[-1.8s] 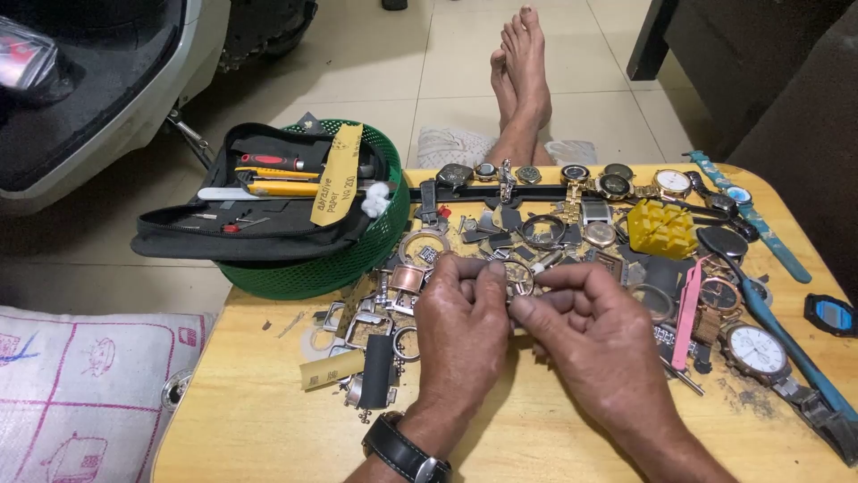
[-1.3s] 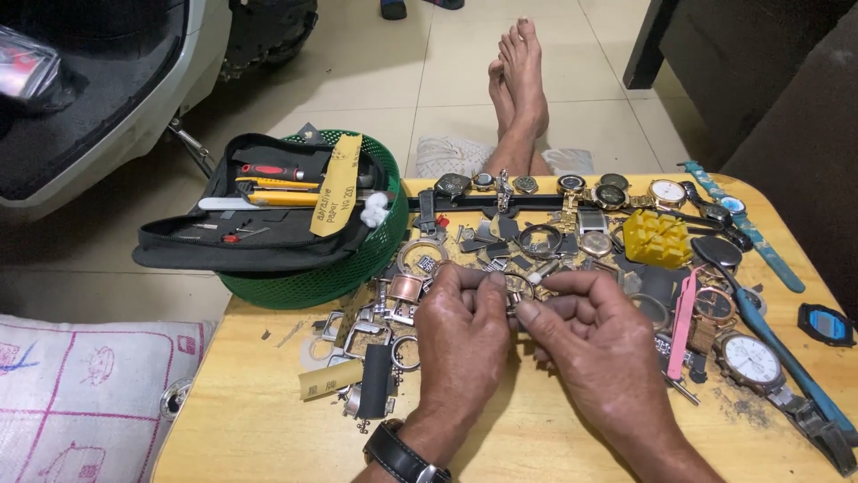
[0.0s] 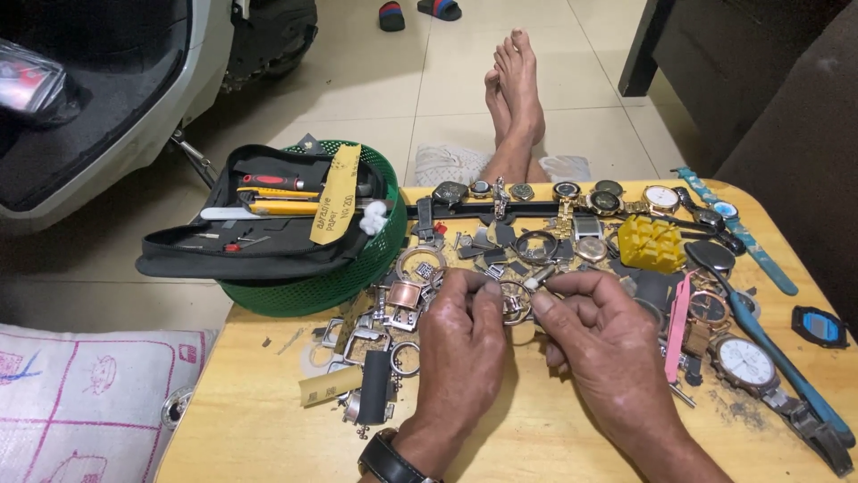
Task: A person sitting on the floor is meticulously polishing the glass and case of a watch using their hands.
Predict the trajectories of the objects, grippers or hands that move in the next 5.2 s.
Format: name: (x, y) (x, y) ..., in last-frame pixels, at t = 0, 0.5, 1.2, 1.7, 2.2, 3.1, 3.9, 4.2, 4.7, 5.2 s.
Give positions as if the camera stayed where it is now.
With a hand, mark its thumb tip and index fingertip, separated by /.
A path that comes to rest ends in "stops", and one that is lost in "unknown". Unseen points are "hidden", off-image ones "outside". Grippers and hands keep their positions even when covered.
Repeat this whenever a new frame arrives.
round metal watch case: (513, 303) (510, 307) (513, 299) (511, 297) (512, 296) (514, 300) (534, 316) (529, 310) (542, 317) (540, 313)
small piece of abrasive paper: (532, 299) (534, 296) (531, 290) (521, 298) (516, 303) (518, 299) (531, 289) (532, 296) (546, 315) (548, 305)
left hand: (494, 294)/(503, 296) (498, 298)/(504, 299) (494, 294)/(500, 280) (496, 290)/(497, 277) (494, 286)/(501, 282) (508, 284)/(516, 300) (539, 338)/(537, 334) (532, 331)/(537, 328) (538, 338)/(538, 339) (537, 340)/(539, 344)
right hand: (542, 308)/(546, 292) (540, 307)/(549, 288) (540, 303)/(548, 282) (532, 311)/(538, 284) (525, 312)/(538, 282) (526, 311)/(528, 296) (538, 305)/(539, 285) (541, 311)/(540, 296) (551, 304)/(563, 280) (555, 296)/(565, 277)

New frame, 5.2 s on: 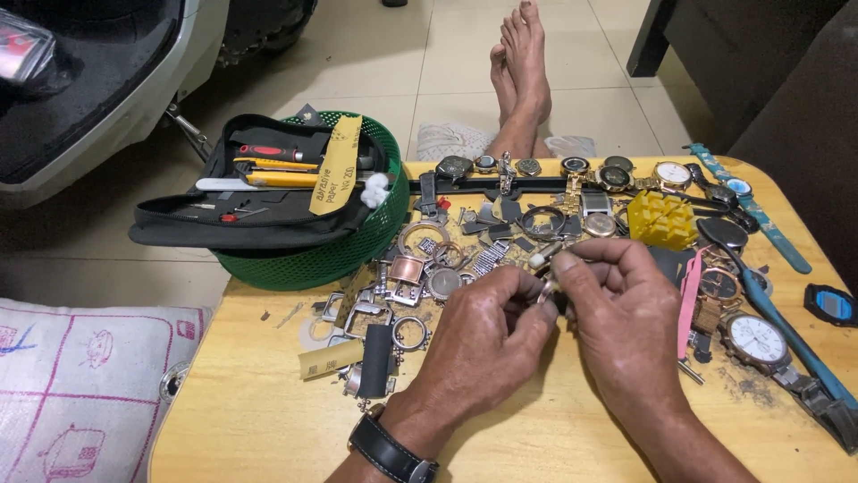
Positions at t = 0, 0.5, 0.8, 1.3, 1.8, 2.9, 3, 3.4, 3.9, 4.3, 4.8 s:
small piece of abrasive paper: (555, 280) (540, 296) (541, 299) (557, 285) (559, 295) (556, 291) (560, 297) (551, 289) (544, 293) (537, 292) (555, 292)
left hand: (543, 315)/(545, 319) (542, 311)/(545, 307) (540, 313)/(545, 307) (542, 317)/(548, 307) (543, 305)/(540, 310) (538, 297)/(546, 297) (540, 301)/(548, 307) (536, 292)/(541, 303) (532, 297)/(541, 300) (531, 298)/(542, 291) (535, 301)/(546, 304)
right hand: (563, 271)/(573, 252) (544, 283)/(556, 267) (550, 285)/(557, 267) (563, 270)/(574, 252) (569, 271)/(579, 250) (565, 276)/(575, 258) (572, 268)/(584, 251) (559, 279)/(569, 264) (551, 285)/(559, 278) (543, 284)/(554, 273) (563, 275)/(575, 262)

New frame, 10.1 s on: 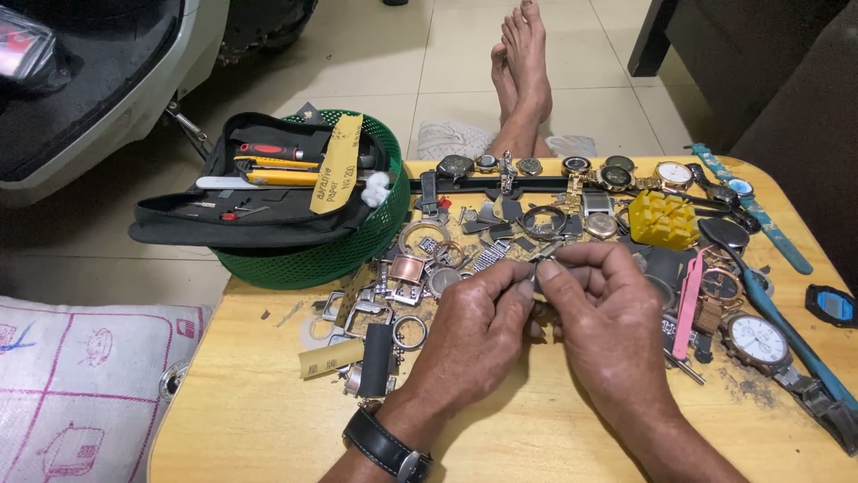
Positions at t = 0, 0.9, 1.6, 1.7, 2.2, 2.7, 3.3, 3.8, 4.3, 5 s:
round metal watch case: (535, 286) (541, 280) (544, 286) (545, 288) (530, 280) (532, 298) (517, 273) (516, 271) (520, 276) (515, 281)
left hand: (530, 291)/(548, 292) (533, 297)/(552, 283) (531, 300)/(544, 293) (538, 300)/(546, 309) (520, 281)/(498, 232) (522, 281)/(526, 278) (502, 267)/(498, 249) (499, 267)/(499, 250) (524, 283)/(516, 253) (410, 295)/(396, 309)
right hand: (548, 282)/(559, 259) (559, 270)/(574, 246) (553, 275)/(554, 262) (556, 274)/(554, 263) (563, 279)/(569, 255) (554, 279)/(565, 260) (542, 288)/(551, 269) (545, 288)/(545, 274) (555, 281)/(561, 269) (536, 291)/(540, 278)

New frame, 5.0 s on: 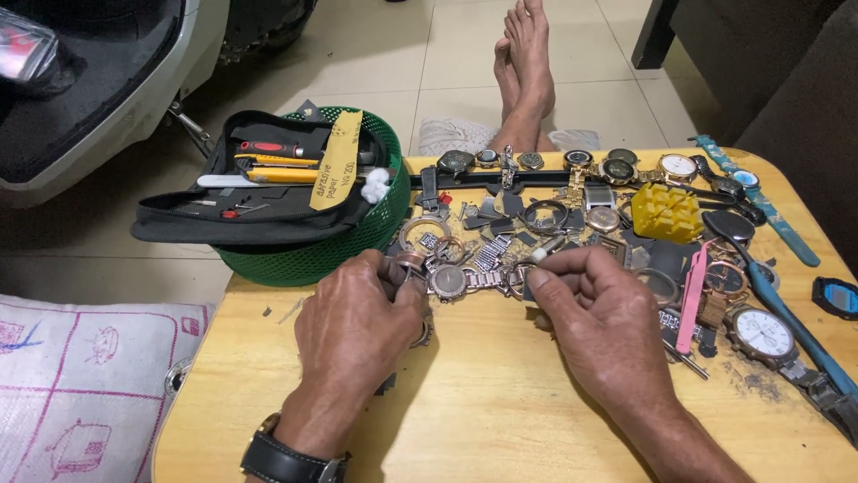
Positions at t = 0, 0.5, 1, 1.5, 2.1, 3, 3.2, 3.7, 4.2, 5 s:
small piece of abrasive paper: (530, 286) (546, 274) (530, 289) (533, 287) (531, 292) (538, 281) (535, 285) (533, 288) (534, 290) (540, 283)
silver watch case with lugs: (409, 278) (471, 277) (518, 284) (523, 283) (525, 269) (527, 277) stops
left hand: (410, 293)/(396, 307) (475, 278)/(469, 256) (514, 288)/(514, 266) (519, 288)/(525, 268) (520, 286)/(520, 268) (521, 283)/(522, 263) (515, 279)/(519, 260) stops
right hand: (537, 287)/(541, 275) (555, 278)/(565, 260) (542, 290)/(541, 280) (543, 288)/(545, 275) (541, 292)/(543, 278) (548, 284)/(545, 271) (546, 289)/(545, 275) (543, 295)/(543, 276) (545, 292)/(547, 277) (548, 286)/(552, 272)

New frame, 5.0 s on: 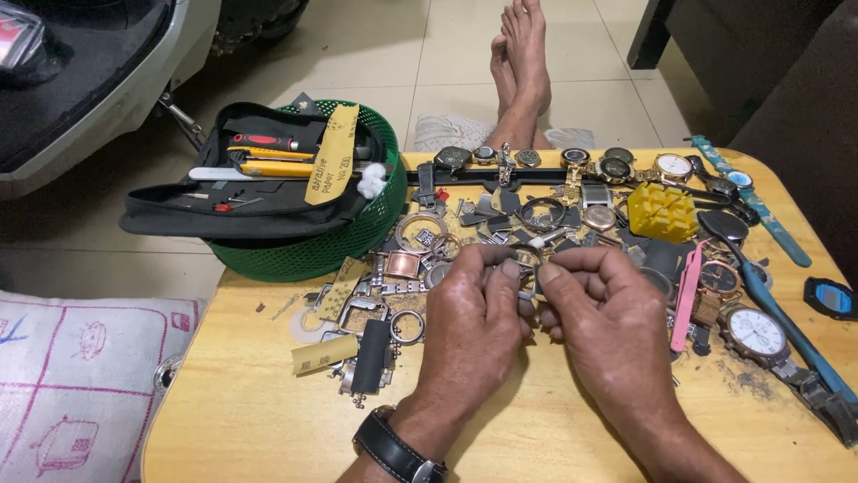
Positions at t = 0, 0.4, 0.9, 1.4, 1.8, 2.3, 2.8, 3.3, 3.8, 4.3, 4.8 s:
silver watch case with lugs: (527, 278) (537, 285) (547, 291) (543, 285) (526, 274) (521, 281) (532, 284) stops
left hand: (517, 275)/(517, 256) (529, 283)/(534, 268) (538, 283)/(545, 274) (534, 282)/(534, 266) (522, 275)/(521, 257) (517, 275)/(514, 255) (525, 279)/(526, 263) (527, 278)/(528, 261) (530, 280)/(535, 266) (535, 281)/(540, 268) (529, 278)/(532, 260)
right hand: (548, 284)/(552, 269) (552, 276)/(556, 264) (559, 270)/(560, 258) (554, 272)/(558, 259) (543, 287)/(549, 266) (538, 294)/(545, 271) (547, 284)/(553, 266) (549, 282)/(556, 265) stops

